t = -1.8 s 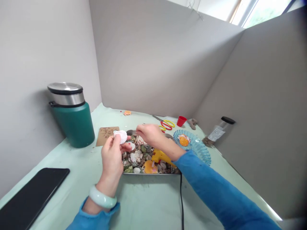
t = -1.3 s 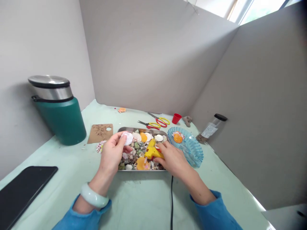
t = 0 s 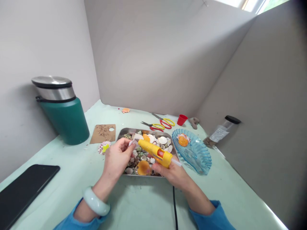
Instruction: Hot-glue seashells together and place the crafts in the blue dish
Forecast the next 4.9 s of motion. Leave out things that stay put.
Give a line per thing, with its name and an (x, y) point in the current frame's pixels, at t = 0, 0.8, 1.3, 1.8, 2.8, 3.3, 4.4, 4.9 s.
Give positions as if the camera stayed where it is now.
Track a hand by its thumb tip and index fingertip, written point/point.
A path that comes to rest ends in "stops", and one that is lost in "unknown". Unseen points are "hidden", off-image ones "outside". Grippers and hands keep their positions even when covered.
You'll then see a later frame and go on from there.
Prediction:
yellow hot glue gun: (157, 153) (158, 152) (159, 151) (159, 150) (160, 147) stops
right hand: (152, 165)/(148, 161) (152, 163)/(149, 156) (153, 162)/(149, 156) (153, 161)/(150, 157) (155, 157)/(154, 156) stops

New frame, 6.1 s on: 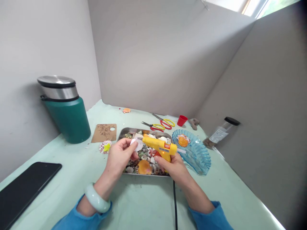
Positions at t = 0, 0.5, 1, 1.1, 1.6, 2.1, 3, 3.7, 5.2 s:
white scallop seashell: (138, 144) (139, 145) (139, 145) (139, 145) (138, 145) (136, 143) (134, 141) (134, 140) (132, 142)
left hand: (140, 142)/(137, 146) (141, 142)/(139, 145) (139, 142)/(138, 146) (140, 142)/(139, 146) (139, 142)/(138, 145) (137, 141)/(136, 141) (136, 139)/(135, 142) (135, 139)/(134, 140) (134, 142)/(131, 146)

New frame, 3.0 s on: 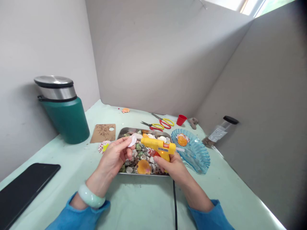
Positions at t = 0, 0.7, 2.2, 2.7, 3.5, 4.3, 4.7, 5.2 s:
left hand: (134, 139)/(134, 141) (133, 139)/(133, 140) (133, 142)/(130, 146) (135, 140)/(132, 146) (136, 142)/(131, 147) (135, 140)/(135, 141) stops

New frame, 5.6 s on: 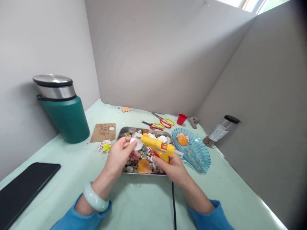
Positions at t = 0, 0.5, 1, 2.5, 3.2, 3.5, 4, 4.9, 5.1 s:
white scallop seashell: (137, 144) (137, 144) (137, 143) (139, 143) (136, 141) (135, 141) (134, 142) (134, 141) (132, 140)
left hand: (139, 140)/(136, 142) (139, 141)/(136, 142) (140, 141)/(136, 142) (142, 141)/(137, 142) (136, 139)/(136, 139) (135, 138)/(135, 139) (135, 139)/(135, 141) (135, 139)/(134, 140) (133, 137)/(133, 139)

